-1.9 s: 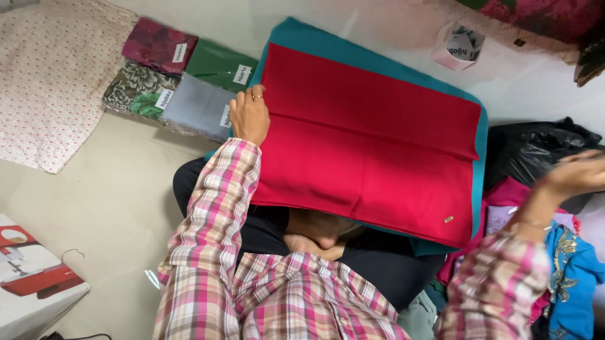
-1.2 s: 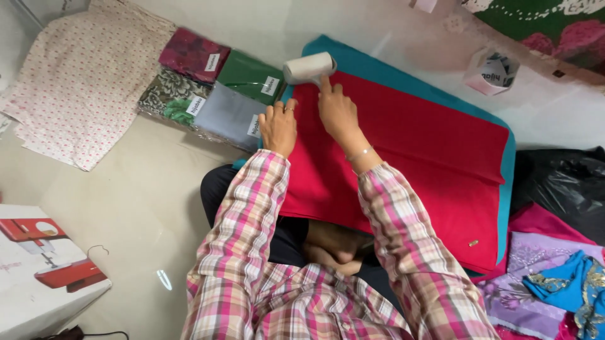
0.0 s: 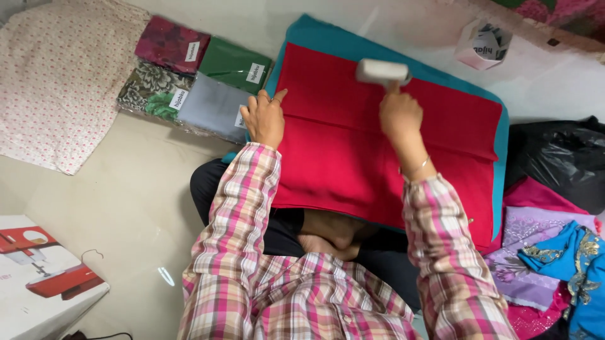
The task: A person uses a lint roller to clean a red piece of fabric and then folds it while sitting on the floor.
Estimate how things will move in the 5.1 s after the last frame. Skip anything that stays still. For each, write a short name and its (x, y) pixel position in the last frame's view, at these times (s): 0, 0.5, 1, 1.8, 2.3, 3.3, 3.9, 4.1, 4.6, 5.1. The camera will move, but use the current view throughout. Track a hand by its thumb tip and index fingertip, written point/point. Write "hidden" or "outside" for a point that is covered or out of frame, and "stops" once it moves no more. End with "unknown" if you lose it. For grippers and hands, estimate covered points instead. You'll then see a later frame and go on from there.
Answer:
white lint roller: (384, 74) (426, 105) (458, 143) (467, 217) (411, 166) (384, 180) (296, 171) (372, 197) (337, 157) (372, 193)
left hand: (276, 106)/(284, 94) (275, 106)/(284, 94) (272, 105)/(281, 94) (269, 109)/(271, 92) (264, 172)/(253, 165) (258, 190)/(250, 185) (252, 194)/(250, 189) (251, 197)/(262, 193) (251, 199)/(260, 191) (355, 154)/(354, 132)
right hand: (388, 102)/(395, 91) (432, 128)/(438, 127) (464, 165)/(472, 158) (477, 253)/(483, 231) (447, 192)/(437, 171) (426, 199)/(407, 178) (341, 186)/(322, 170) (414, 221)/(397, 200) (370, 187)/(358, 166) (391, 233)/(389, 208)

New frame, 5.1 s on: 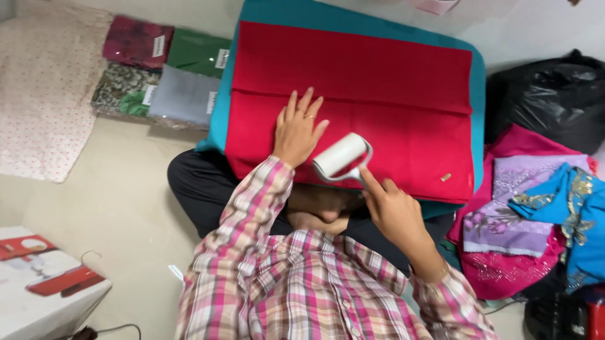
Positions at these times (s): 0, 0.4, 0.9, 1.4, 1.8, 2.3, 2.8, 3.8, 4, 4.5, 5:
white lint roller: (342, 158) (455, 131) (458, 160) (361, 44) (372, 98) (434, 90) (456, 52) (445, 65) (443, 107) (421, 59) (398, 44)
left hand: (323, 123)/(319, 100) (337, 128)/(338, 104) (336, 128)/(329, 101) stops
right hand: (365, 195)/(361, 171) (454, 164)/(463, 148) (472, 188)/(479, 173) (364, 73)/(369, 56) (378, 127)/(383, 108) (429, 118)/(438, 105) (454, 80)/(463, 65) (445, 94)/(451, 78) (444, 138)/(452, 118) (420, 88)/(426, 73) (401, 74)/(405, 58)

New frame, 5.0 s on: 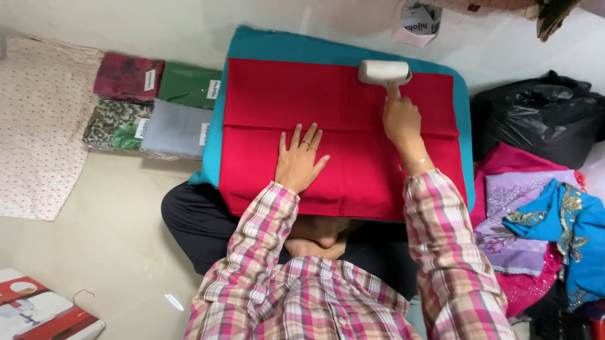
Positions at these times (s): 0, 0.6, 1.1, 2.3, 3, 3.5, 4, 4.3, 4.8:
white lint roller: (385, 73) (335, 75) (272, 102) (345, 134) (545, 103) outside (579, 95) stops
left hand: (327, 158)/(320, 132) (269, 140)/(256, 120) (261, 140)/(242, 123) (279, 142)/(263, 116) (273, 142)/(260, 117) (266, 137)/(261, 116) (246, 110)/(250, 113) (231, 109)/(241, 107) (232, 126)/(239, 122)
right hand: (389, 101)/(392, 85) (340, 106)/(345, 93) (283, 136)/(283, 114) (361, 170)/(355, 147) (548, 147)/(571, 131) (584, 69)/outside (410, 138)/(405, 125) (442, 116)/(433, 111) (455, 133)/(445, 128)

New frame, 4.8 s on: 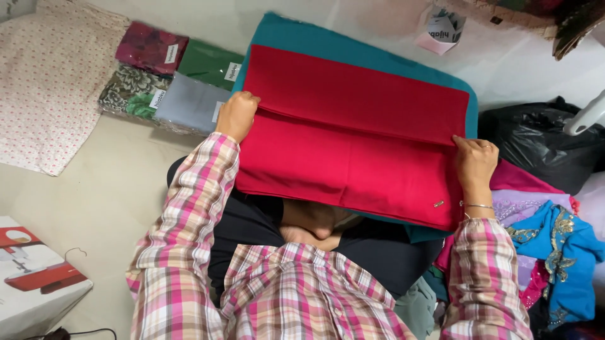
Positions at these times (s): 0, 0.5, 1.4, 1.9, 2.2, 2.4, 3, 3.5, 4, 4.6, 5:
red fabric: (354, 135) (351, 133) (350, 133) (354, 120) (365, 104) (354, 98) (356, 93) (389, 126) (358, 143) (374, 143) (373, 147)
left hand: (249, 108)/(256, 105) (242, 175)/(224, 164) (235, 179)/(242, 173) (235, 127)/(238, 122) (250, 59)/(250, 59) (255, 54)/(250, 54) (272, 40)/(264, 41) (248, 55)/(245, 54) (327, 135)/(328, 100) (274, 98)/(288, 77) (260, 86)/(273, 90)
right hand: (462, 144)/(453, 137) (457, 203)/(464, 189) (420, 222)/(419, 208) (492, 179)/(495, 172) (482, 105)/(484, 106) (458, 92)/(465, 90) (455, 86)/(468, 88) (562, 136)/(555, 149) (471, 135)/(475, 136) (487, 142)/(488, 143) (507, 180)/(508, 176)

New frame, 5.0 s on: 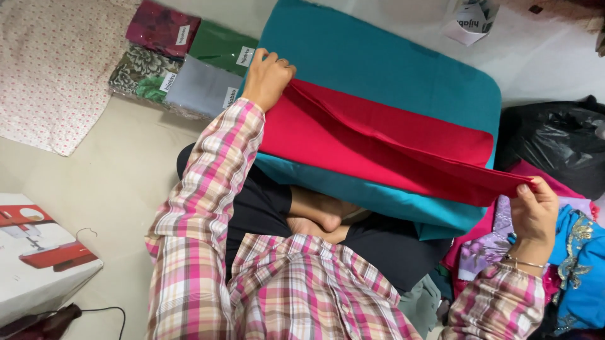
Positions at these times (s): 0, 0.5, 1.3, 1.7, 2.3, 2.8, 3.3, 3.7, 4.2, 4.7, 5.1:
red fabric: (383, 144) (371, 151) (383, 139) (369, 133) (368, 133) (368, 133) (368, 133) (367, 136) (380, 137) (374, 135) (384, 141)
left hand: (268, 76)/(282, 80) (251, 183)/(268, 177) (258, 88)/(260, 82) (263, 79)/(259, 72) (257, 111)/(246, 96) (254, 111)/(245, 98) (367, 133)/(373, 112) (382, 140)/(386, 115) (387, 136)/(402, 112) (391, 135)/(406, 101) (393, 180)/(391, 178)
right hand: (521, 185)/(522, 180) (544, 239)/(543, 235) (540, 149)/(546, 152) (482, 130)/(484, 134) (328, 148)/(336, 119) (444, 141)/(461, 127) (463, 132)/(467, 121) (473, 144)/(473, 137) (471, 153)/(476, 147) (460, 136)/(469, 129) (448, 218)/(440, 215)

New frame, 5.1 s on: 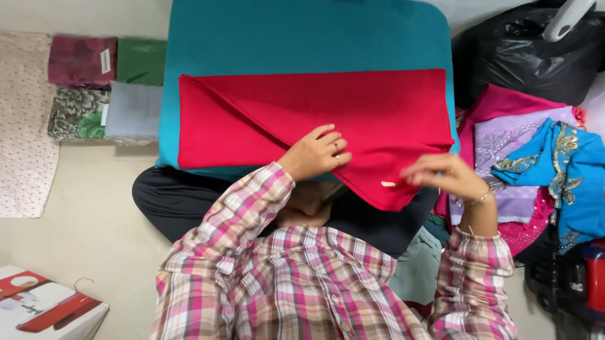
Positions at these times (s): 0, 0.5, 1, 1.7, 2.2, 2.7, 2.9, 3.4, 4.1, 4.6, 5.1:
white lint roller: (569, 19) (569, 19) (569, 19) (569, 19) (569, 19) (569, 19) (569, 19) (569, 19) (569, 19) (569, 19) outside
left hand: (349, 157)/(348, 155) (354, 192)/(351, 190) (352, 177)/(357, 160) (191, 100)/(194, 92) (185, 94)/(182, 94) (221, 95)/(198, 73) (287, 132)/(285, 106) (224, 105)/(215, 84) (208, 90)/(204, 89) (188, 88)/(183, 76) (185, 93)/(196, 84)
right hand: (412, 182)/(404, 180) (424, 152)/(422, 146) (375, 179)/(374, 161) (476, 126)/(473, 118) (435, 71)/(439, 74) (379, 91)/(399, 70) (291, 152)/(291, 118) (445, 94)/(455, 89) (446, 90)/(455, 88) (571, 27)/outside (486, 74)/(525, 43)

